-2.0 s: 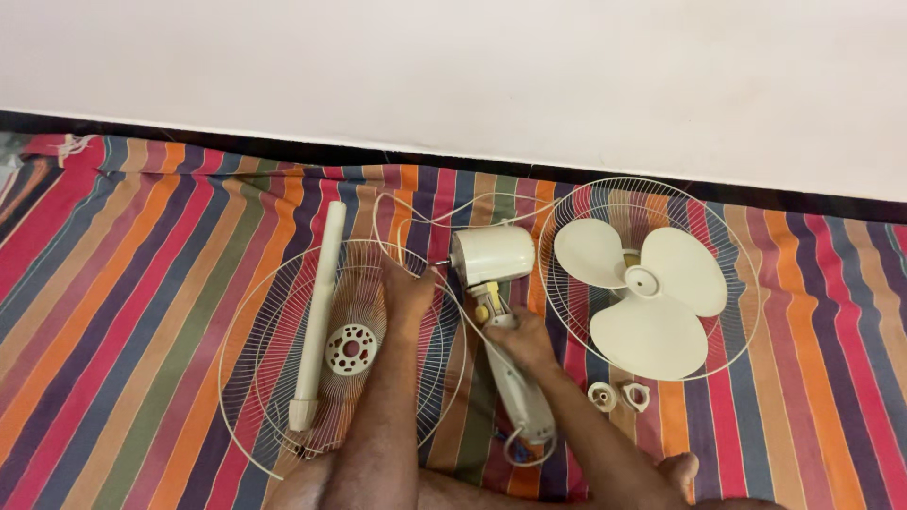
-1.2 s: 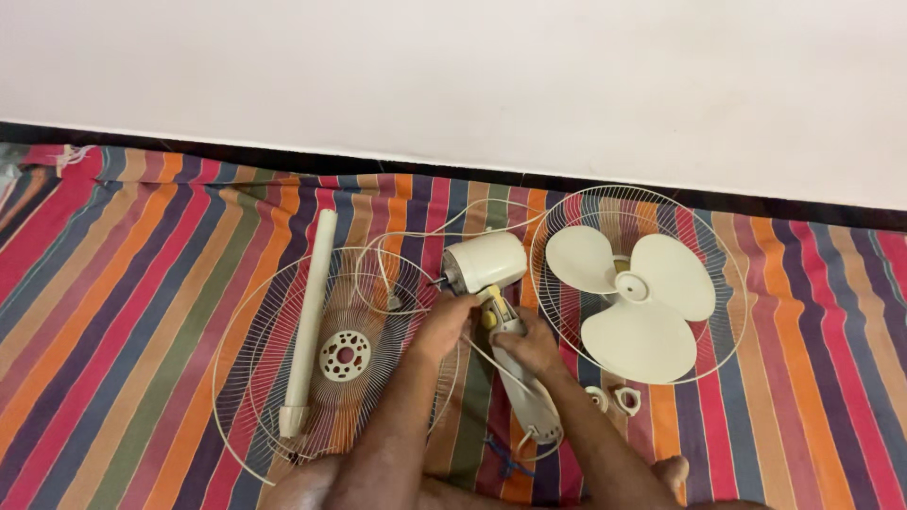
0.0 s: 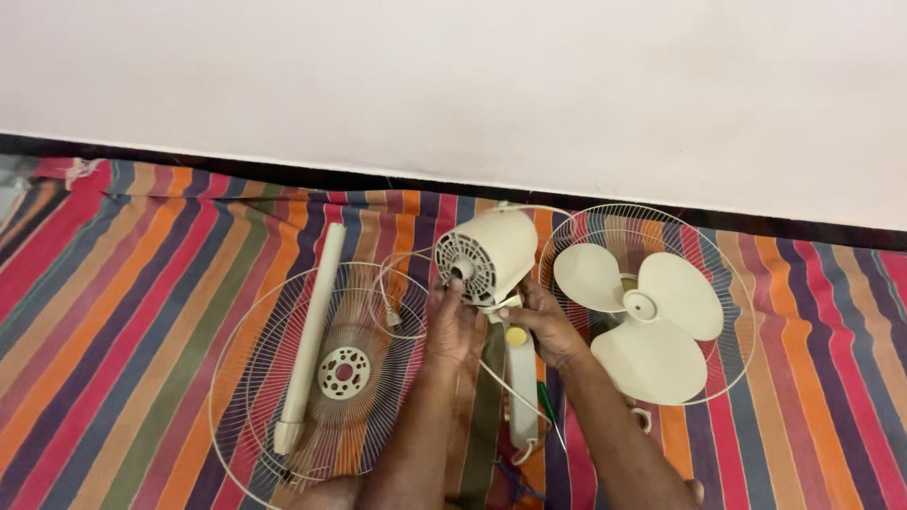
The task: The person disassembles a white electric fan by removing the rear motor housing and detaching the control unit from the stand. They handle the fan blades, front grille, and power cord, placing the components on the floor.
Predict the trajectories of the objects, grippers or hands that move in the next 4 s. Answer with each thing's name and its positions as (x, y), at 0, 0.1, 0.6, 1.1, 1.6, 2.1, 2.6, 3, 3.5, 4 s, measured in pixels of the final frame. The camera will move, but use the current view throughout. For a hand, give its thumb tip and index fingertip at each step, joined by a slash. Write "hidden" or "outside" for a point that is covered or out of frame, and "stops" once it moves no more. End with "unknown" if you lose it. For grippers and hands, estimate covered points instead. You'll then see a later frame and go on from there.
white fan motor with control unit and cord: (496, 283) (493, 285) (493, 312) (528, 299) (536, 309) (536, 307) (548, 289) (551, 292) (550, 293) (520, 314)
left hand: (459, 287)/(458, 261) (453, 300)/(450, 256) (458, 311)/(462, 231) (529, 322)/(478, 221) (511, 318)/(517, 260) (533, 329)/(508, 269) (557, 366)/(542, 315) (567, 360)/(552, 313) (572, 381)/(550, 290) (480, 298)/(499, 247)
right hand: (502, 315)/(500, 274) (507, 323)/(500, 282) (521, 340)/(508, 292) (592, 288)/(555, 260) (627, 288)/(579, 262) (558, 338)/(590, 255) (562, 321)/(610, 251) (546, 327)/(611, 253) (544, 316)/(609, 246) (591, 321)/(582, 278)

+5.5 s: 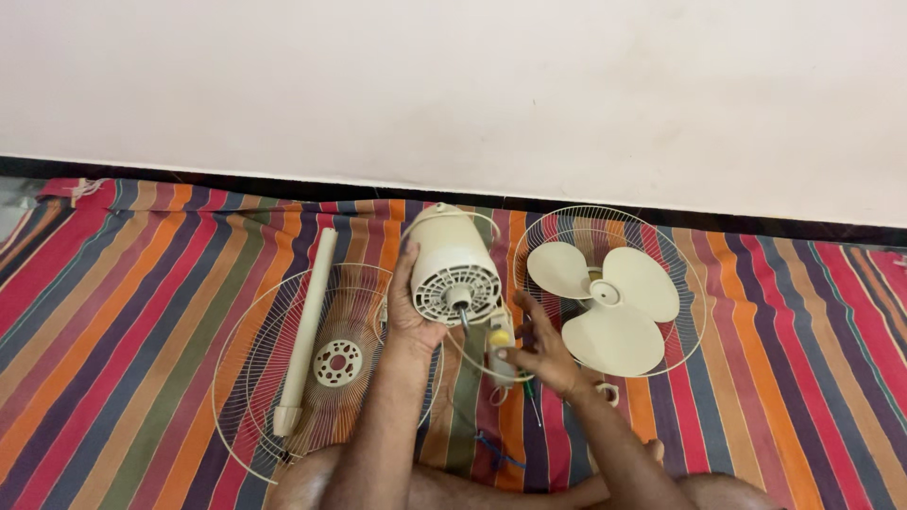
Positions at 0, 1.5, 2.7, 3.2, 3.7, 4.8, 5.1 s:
white fan motor with control unit and cord: (463, 288) (489, 298) (487, 283) (469, 274) (457, 269) (486, 287) (485, 287)
left hand: (413, 247)/(444, 234) (450, 255)/(479, 248) (411, 265)/(443, 246) (392, 266)/(414, 240) (368, 264)/(393, 237) (417, 259)/(463, 249) (417, 263)/(463, 251)
right hand: (500, 353)/(520, 294) (503, 357)/(500, 322) (515, 321)/(502, 319) (510, 396)/(532, 334) (500, 396)/(536, 317) (498, 373)/(503, 349) (498, 372)/(504, 346)

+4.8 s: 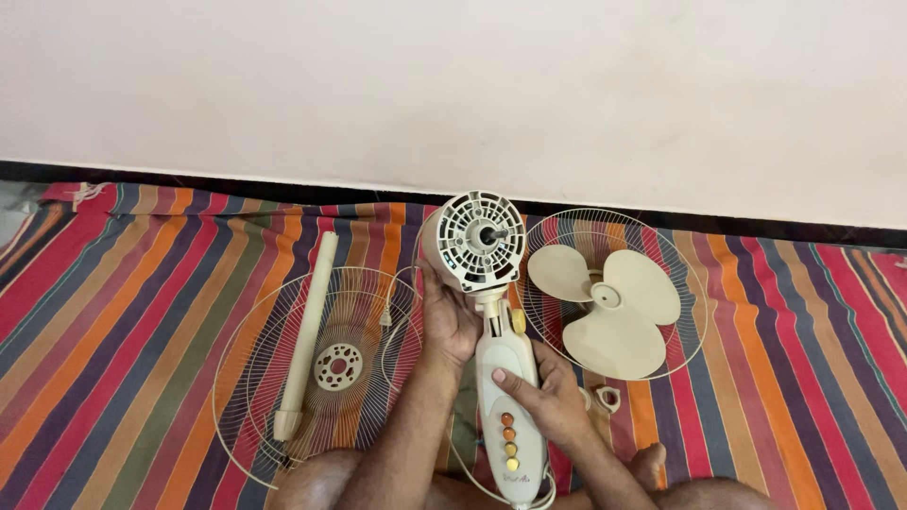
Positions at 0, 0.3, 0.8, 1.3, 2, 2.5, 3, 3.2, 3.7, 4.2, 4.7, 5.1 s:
left hand: (416, 261)/(461, 250) (416, 264)/(462, 252) (425, 264)/(470, 252) (426, 267)/(471, 252) (418, 263)/(460, 246) (414, 262)/(453, 239) (435, 268)/(463, 238) (445, 275)/(459, 238) (421, 267)/(450, 237) (420, 266)/(449, 236) (420, 267)/(448, 236) (420, 267)/(454, 240)
right hand: (497, 374)/(503, 350) (498, 372)/(503, 346) (507, 368)/(502, 353) (507, 369)/(499, 353) (506, 364)/(501, 347) (497, 362)/(502, 334) (508, 353)/(518, 327) (512, 348)/(528, 319) (539, 352)/(537, 310) (530, 359)/(525, 320) (529, 359)/(527, 320) (544, 353)/(506, 350)

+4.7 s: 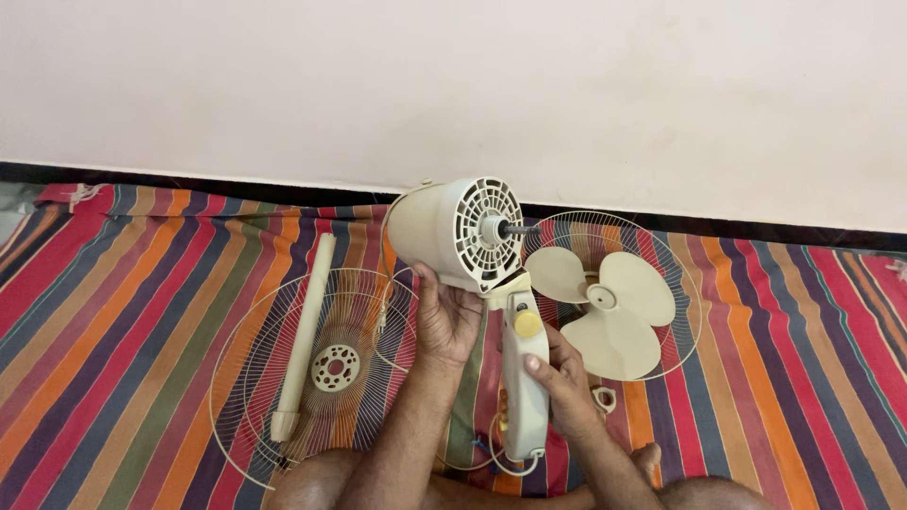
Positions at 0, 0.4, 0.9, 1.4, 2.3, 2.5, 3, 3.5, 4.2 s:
white fan motor with control unit and cord: (483, 276) (485, 281) (490, 285) (486, 284) (492, 279) (488, 281) (486, 284) (480, 294) (470, 290)
left hand: (419, 269)/(447, 237) (419, 269)/(452, 242) (422, 270)/(463, 245) (425, 271)/(456, 246) (447, 271)/(472, 256) (445, 277)/(465, 256) (448, 294)/(460, 251) (447, 299)/(459, 265) (418, 278)/(447, 250)
right hand: (527, 360)/(525, 321) (542, 354)/(503, 351) (553, 336)/(498, 351) (512, 358)/(511, 339) (527, 352)/(507, 348) (518, 348)/(508, 336) (506, 333)/(504, 306) (488, 337)/(491, 315) (491, 338)/(494, 309)

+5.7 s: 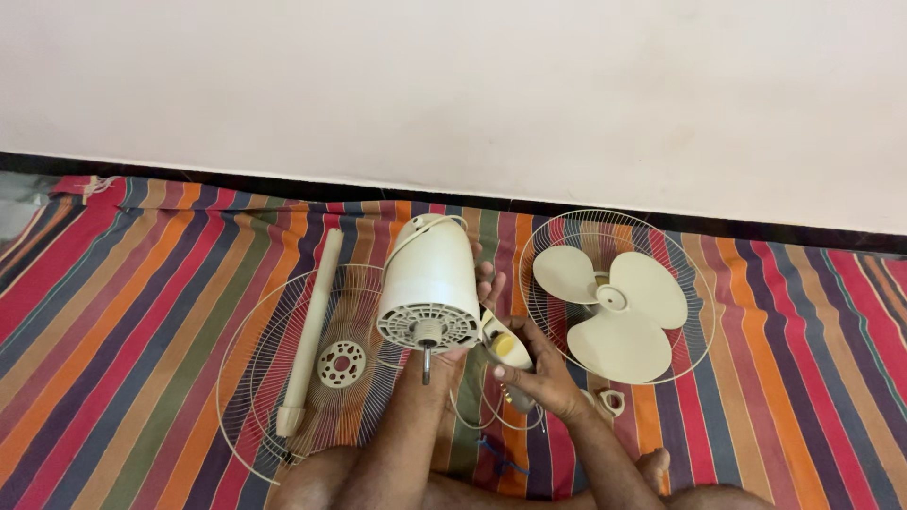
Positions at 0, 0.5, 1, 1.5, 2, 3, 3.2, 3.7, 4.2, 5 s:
white fan motor with control unit and cord: (446, 302) (454, 296) (482, 286) (481, 285) (478, 283) (455, 275) (452, 275) (457, 287) (457, 290) (479, 291)
left hand: (428, 266)/(476, 244) (442, 261)/(470, 250) (417, 243)/(445, 234) (405, 248)/(451, 233) (425, 261)/(451, 246) (371, 271)/(428, 216) (365, 270)/(411, 210) (386, 281)/(450, 224) (409, 276)/(462, 238) (420, 265)/(471, 245)
right hand: (494, 373)/(500, 325) (495, 376)/(507, 326) (508, 360)/(532, 316) (508, 358)/(535, 319) (506, 360)/(557, 326) (475, 371)/(507, 315) (473, 374)/(494, 311) (471, 382)/(498, 322) (470, 385)/(491, 327) (502, 374)/(502, 335)

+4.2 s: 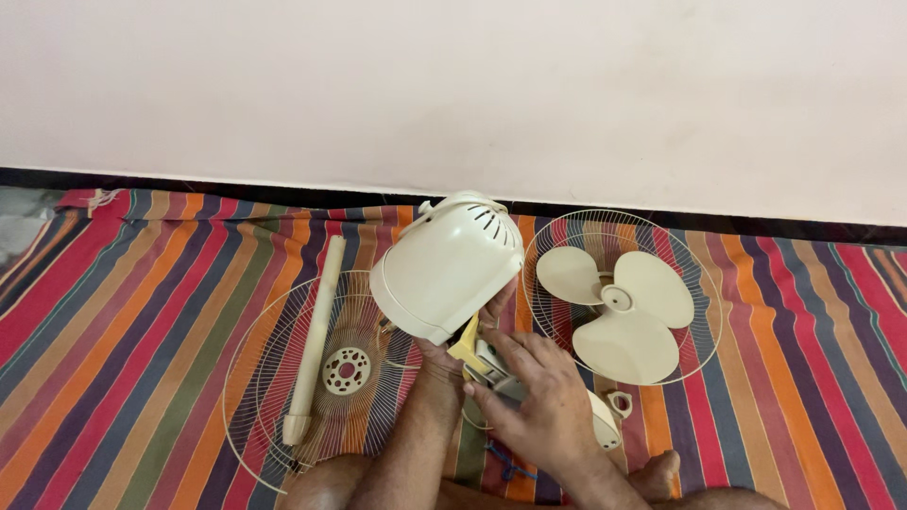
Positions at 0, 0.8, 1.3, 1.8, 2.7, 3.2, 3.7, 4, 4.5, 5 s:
white fan motor with control unit and cord: (456, 293) (479, 294) (486, 276) (496, 284) (487, 282) (493, 273) (513, 273) (528, 278) (517, 281) (518, 283)
left hand: (409, 281)/(461, 241) (419, 270)/(470, 248) (411, 273)/(448, 246) (439, 270)/(470, 252) (477, 298)/(450, 247) (473, 285)/(461, 248) (541, 319)/(534, 282) (526, 344)/(508, 258) (536, 329)/(507, 263) (540, 332)/(514, 262)
right hand: (471, 389)/(490, 330) (503, 377)/(503, 338) (502, 350)/(529, 297) (517, 331)/(527, 287) (553, 294)/(551, 267) (480, 301)/(539, 236) (506, 303)/(559, 242) (512, 306)/(577, 250) (529, 248)/(554, 197) (534, 254)/(541, 213)

